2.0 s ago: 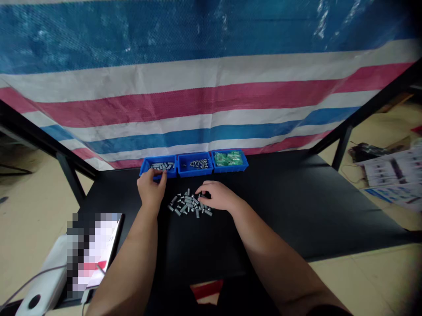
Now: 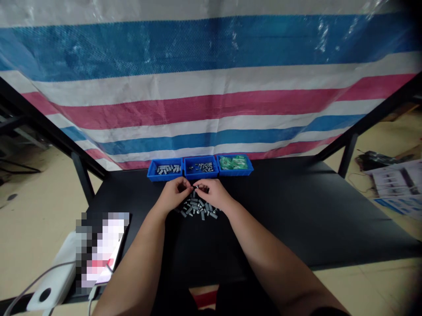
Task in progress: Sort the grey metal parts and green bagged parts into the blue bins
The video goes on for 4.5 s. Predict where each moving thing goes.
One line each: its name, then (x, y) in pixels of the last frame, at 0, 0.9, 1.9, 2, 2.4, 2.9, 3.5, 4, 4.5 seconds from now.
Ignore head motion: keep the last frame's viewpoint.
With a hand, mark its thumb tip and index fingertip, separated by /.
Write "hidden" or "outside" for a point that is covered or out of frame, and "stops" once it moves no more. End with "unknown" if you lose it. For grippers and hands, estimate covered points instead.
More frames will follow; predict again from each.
small silver screw: hidden hidden hidden hidden hidden hidden (184, 202) (206, 168) hidden
left hand: (193, 189)/(190, 189) (185, 199)/(188, 197) (186, 193)/(183, 192) (190, 191)/(185, 190) (184, 190)/(179, 189) (178, 204)/(183, 199) (169, 173)/(167, 167) (188, 187)/(191, 184) (202, 206)/(208, 206)
right hand: (196, 190)/(192, 187) (197, 194)/(194, 195) (191, 192)/(185, 189) (191, 193)/(185, 189) (199, 177)/(202, 164) (193, 194)/(189, 189) (183, 197)/(181, 197) (206, 171)/(206, 164) (215, 180)/(210, 180)

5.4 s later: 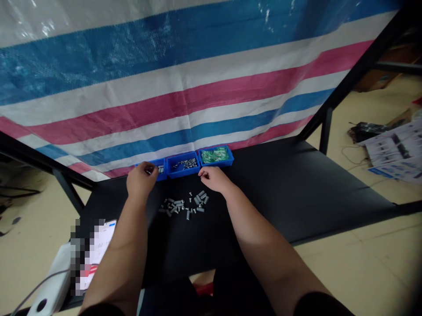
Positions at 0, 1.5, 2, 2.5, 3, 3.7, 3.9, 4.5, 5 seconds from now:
left hand: (157, 168)/(154, 168) (168, 192)/(167, 191) (150, 178)/(149, 175) (175, 189)/(178, 186) (180, 190)/(180, 187) (152, 181)/(154, 179) stops
right hand: (204, 178)/(198, 176) (194, 192)/(196, 189) (201, 199)/(200, 197) (205, 192)/(202, 191) (187, 185)/(189, 182) (188, 182)/(188, 179) (186, 178)/(187, 175) (171, 204)/(164, 207) (178, 181)/(172, 169)

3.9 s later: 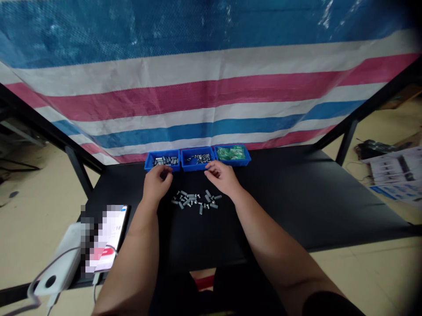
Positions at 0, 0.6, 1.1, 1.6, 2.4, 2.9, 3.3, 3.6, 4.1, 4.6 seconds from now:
grey metal sleeve: hidden hidden hidden hidden (173, 205) (173, 205) (174, 205) (175, 204) (174, 176) hidden
left hand: (169, 173)/(172, 171) (166, 173)/(168, 170) (166, 173)/(167, 171) (166, 173)/(168, 171) (167, 173)/(169, 171) (167, 177)/(168, 175) (172, 211)/(174, 204) (169, 206)/(173, 204) (174, 179)/(174, 174) (182, 205)/(181, 196)
right hand: (204, 173)/(204, 169) (184, 197)/(176, 199) (196, 174)/(191, 162) (178, 200)/(173, 203) (181, 196)/(176, 199) (189, 190)/(184, 192) (203, 167)/(202, 154) (208, 178)/(203, 177) (222, 188)/(215, 185) (221, 192)/(217, 189)

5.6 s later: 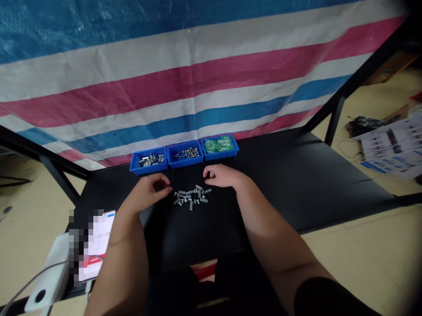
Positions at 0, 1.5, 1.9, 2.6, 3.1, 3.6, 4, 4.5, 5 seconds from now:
grey metal sleeve: hidden (182, 192) (181, 192) (176, 182) hidden hidden hidden hidden hidden
left hand: (171, 190)/(169, 185) (176, 194)/(181, 190) (179, 193)/(181, 191) (177, 183)/(178, 180) (190, 194)/(190, 192) (155, 165)/(151, 161) (148, 169)/(148, 166) (143, 170)/(143, 168) (134, 170)/(132, 170)
right hand: (207, 183)/(205, 179) (203, 182)/(203, 177) (203, 182)/(203, 177) (203, 181)/(203, 177) (203, 181)/(203, 177) (200, 189)/(196, 187) (204, 190)/(202, 187) (198, 186)/(200, 189) (173, 182)/(174, 178)

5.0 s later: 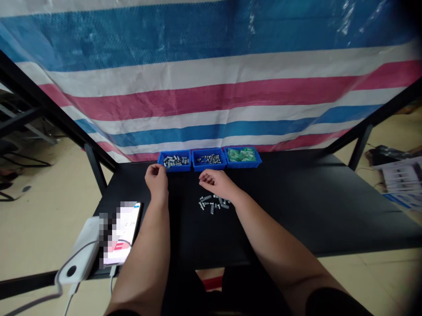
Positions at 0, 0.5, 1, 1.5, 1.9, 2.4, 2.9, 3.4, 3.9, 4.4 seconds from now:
left hand: (163, 167)/(161, 168) (165, 178)/(156, 174) (155, 180)/(149, 175) (155, 167)/(153, 165) (171, 166)/(171, 164) (167, 165)/(167, 164) (169, 169)/(169, 166) (174, 170)/(175, 168) stops
right hand: (199, 184)/(199, 181) (229, 204)/(229, 193) (225, 199)/(229, 192) (228, 195)/(227, 188) (227, 187)/(225, 188) (201, 173)/(201, 159) (217, 199)/(214, 194) (219, 194)/(218, 194) (215, 195)/(214, 191) (216, 174)/(217, 173)

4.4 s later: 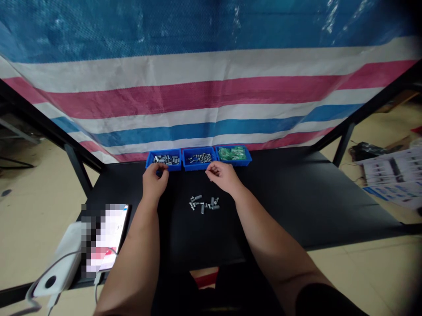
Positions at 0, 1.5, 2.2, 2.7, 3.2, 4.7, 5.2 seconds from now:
small silver screw: hidden hidden hidden (191, 197) (198, 177) hidden hidden
small silver screw: hidden hidden hidden (183, 217) (183, 217) (193, 174) hidden
right hand: (206, 173)/(207, 173) (208, 191)/(208, 189) (195, 198)/(188, 198) (196, 198)/(192, 198) (198, 179)/(197, 174) (196, 176)/(200, 174) (197, 211)/(192, 208)

